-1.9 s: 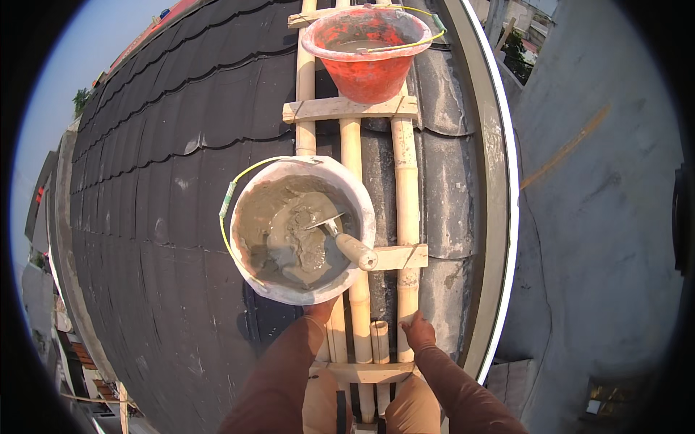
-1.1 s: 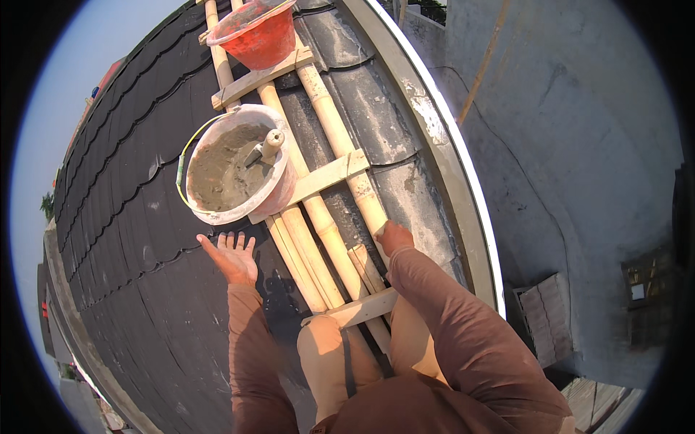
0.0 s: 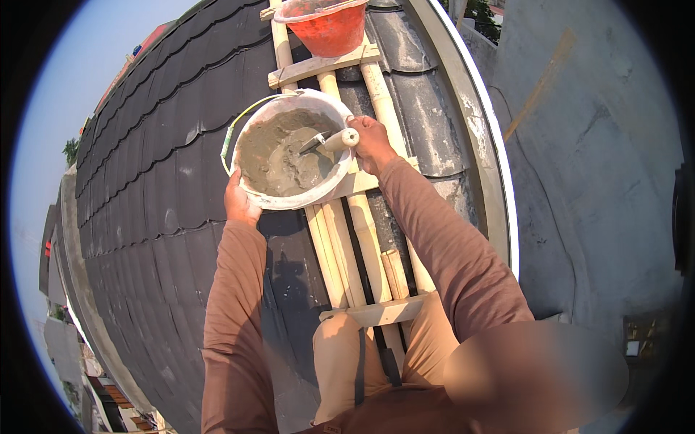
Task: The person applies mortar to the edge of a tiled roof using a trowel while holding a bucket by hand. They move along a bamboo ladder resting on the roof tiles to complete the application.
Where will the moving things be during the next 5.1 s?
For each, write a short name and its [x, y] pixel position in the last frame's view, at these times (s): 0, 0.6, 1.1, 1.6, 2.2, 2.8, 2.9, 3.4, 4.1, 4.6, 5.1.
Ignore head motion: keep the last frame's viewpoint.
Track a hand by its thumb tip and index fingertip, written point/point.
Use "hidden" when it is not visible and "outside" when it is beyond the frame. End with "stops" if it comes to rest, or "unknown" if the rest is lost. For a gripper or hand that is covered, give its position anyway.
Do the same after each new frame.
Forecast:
white mortar bucket with yellow handle: [292, 150] [357, 256] [378, 289] [382, 290] [372, 280] [365, 277] [363, 276] [371, 292] stops
trowel with wooden handle: [328, 142] [328, 142] [328, 142] [416, 282] [386, 280] [343, 256] [368, 284] [467, 290] [482, 261] [481, 258] [477, 251]
left hand: [239, 168]/[251, 161] [294, 265]/[303, 250] [324, 309]/[329, 291] [335, 313]/[333, 297] [313, 305]/[321, 289] [326, 288]/[331, 275] [308, 296]/[321, 286] [314, 311]/[322, 301] [306, 311]/[314, 297] [309, 319]/[315, 304] [311, 323]/[319, 308]
right hand: [349, 119]/[346, 125] [433, 238]/[432, 242] [454, 285]/[444, 289] [435, 294]/[437, 285] [411, 312]/[414, 307] [389, 305]/[395, 294] [407, 315]/[411, 304] [456, 312]/[466, 311] [474, 268]/[471, 275] [482, 263]/[480, 269] [485, 253]/[483, 261]

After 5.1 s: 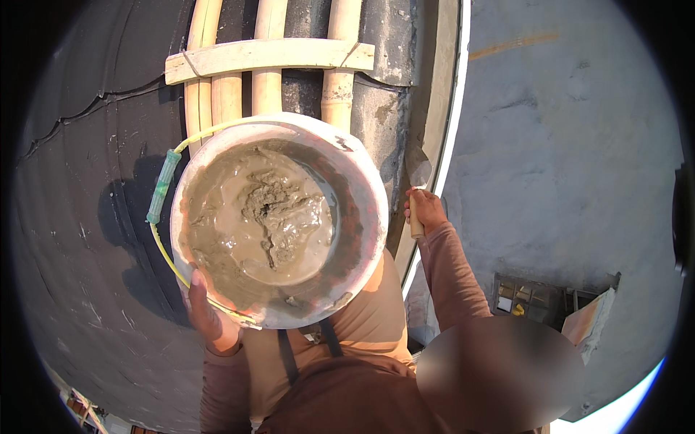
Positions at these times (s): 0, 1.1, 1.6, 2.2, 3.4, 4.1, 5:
trowel with wooden handle: [418, 187] [421, 186] [448, 111] [430, 176] [421, 175] [428, 152] [423, 151]
left hand: [190, 282]/[198, 250] [218, 292]/[199, 270] [209, 291]/[207, 262] [248, 304]/[204, 284] [252, 312]/[193, 276] [247, 309]/[193, 277] [215, 299]/[190, 264]
right hand: [413, 188]/[408, 196] [415, 192]/[413, 200] [448, 109]/[449, 122] [432, 185]/[430, 197] [423, 185]/[407, 189] [410, 158]/[408, 162] [414, 158]/[411, 165]

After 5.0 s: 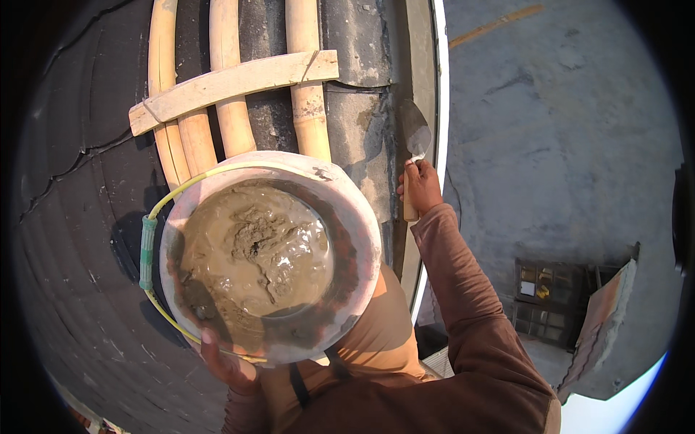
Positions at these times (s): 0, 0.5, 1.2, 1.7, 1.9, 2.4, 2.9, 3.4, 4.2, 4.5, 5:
trowel with wooden handle: [416, 152] [453, 221] [283, 296] [357, 250] [404, 194] [399, 202] [397, 162] [400, 167] [416, 152] [413, 152] [419, 159]
left hand: [217, 341]/[191, 307] [211, 327]/[205, 289] [226, 326]/[193, 316] [179, 332]/[189, 286] [178, 330]/[193, 280] [179, 344]/[177, 301] [178, 337]/[184, 293] [178, 333]/[191, 287] [209, 350]/[181, 315] [186, 337]/[187, 293] [185, 333]/[187, 286]
right hand: [407, 161]/[406, 168] [437, 258]/[443, 243] [337, 295]/[324, 281] [372, 285]/[376, 267] [393, 229]/[397, 223] [390, 210]/[386, 215] [389, 168]/[387, 171] [391, 176]/[389, 180] [411, 163]/[405, 167] [407, 161]/[403, 167] [417, 171]/[411, 180]

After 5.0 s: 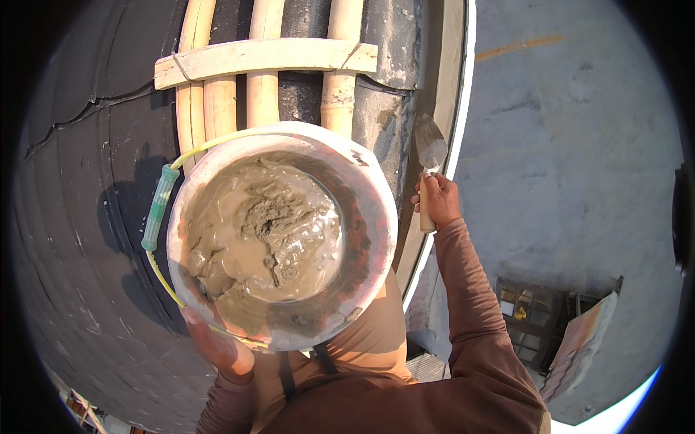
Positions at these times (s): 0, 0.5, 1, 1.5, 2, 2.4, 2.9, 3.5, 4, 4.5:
trowel with wooden handle: [430, 165] [424, 181] [419, 207] [343, 254] [319, 243] [421, 165] [415, 191] [424, 178] [428, 173] [412, 171]
left hand: [182, 311]/[186, 260] [198, 320]/[197, 292] [217, 320]/[194, 293] [214, 314]/[204, 281] [230, 310]/[196, 299] [178, 310]/[194, 256] [252, 333]/[193, 323] [188, 318]/[193, 274] [187, 323]/[173, 280] [173, 309]/[187, 267]
right hand: [426, 176]/[419, 184] [422, 192]/[415, 200] [416, 214]/[410, 222] [397, 289]/[395, 261] [363, 283]/[363, 261] [406, 188]/[406, 184] [410, 193]/[404, 197] [419, 185]/[414, 192] [430, 194]/[413, 191] [410, 178]/[397, 171]

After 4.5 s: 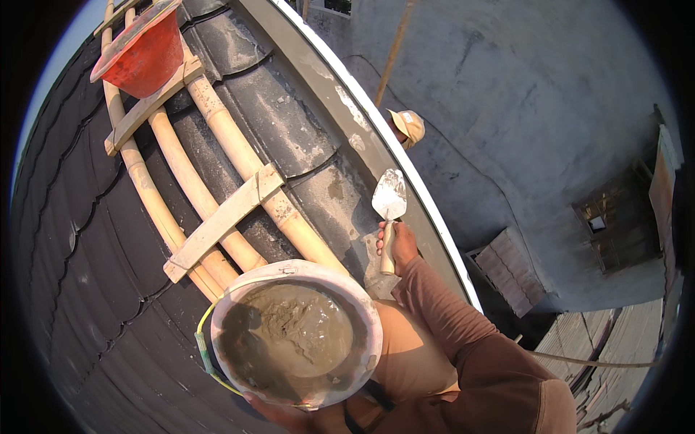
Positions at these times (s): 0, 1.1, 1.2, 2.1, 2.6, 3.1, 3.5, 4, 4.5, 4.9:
white mortar bucket with yellow handle: [296, 333] [292, 335] [295, 332] [292, 337] [303, 330] [309, 327] [306, 328] [307, 327] [304, 328] [301, 329]
trowel with wooden handle: [389, 212] [374, 191] [369, 165] [397, 226] [377, 170] [373, 153] [416, 222] [384, 171] [381, 170] [378, 145]
left hand: [244, 396]/[252, 370] [264, 395]/[243, 374] [262, 392]/[243, 368] [254, 397]/[249, 371] [265, 395]/[252, 374] [276, 394]/[263, 379] [293, 396]/[276, 384] [292, 397]/[282, 381] [285, 396]/[279, 378] [274, 399]/[276, 376]
right hand: [391, 218]/[377, 221] [379, 204]/[364, 206] [375, 175]/[361, 179] [400, 239]/[387, 245] [370, 185]/[373, 187] [376, 163]/[378, 170] [416, 226]/[420, 232] [386, 178]/[391, 186] [387, 181]/[395, 187] [381, 150]/[390, 156]

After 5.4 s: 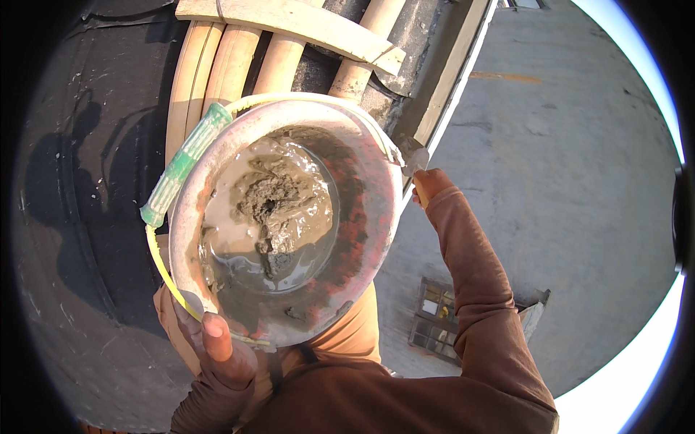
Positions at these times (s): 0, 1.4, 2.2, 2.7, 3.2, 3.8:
white mortar bucket with yellow handle: [285, 220] [284, 223] [293, 229] [280, 221] [258, 216] [263, 219]
trowel with wooden handle: [416, 165] [460, 229] [305, 292] [383, 238] [365, 211] [384, 195]
left hand: [196, 321]/[189, 260] [186, 323]/[162, 256] [171, 304]/[176, 235] [160, 321]/[166, 234] [148, 301]/[164, 225] [168, 313]/[163, 234]
right hand: [417, 171]/[413, 182] [445, 262]/[438, 257] [359, 286]/[357, 274] [386, 280]/[394, 262] [354, 218]/[348, 218] [375, 202]/[371, 200]

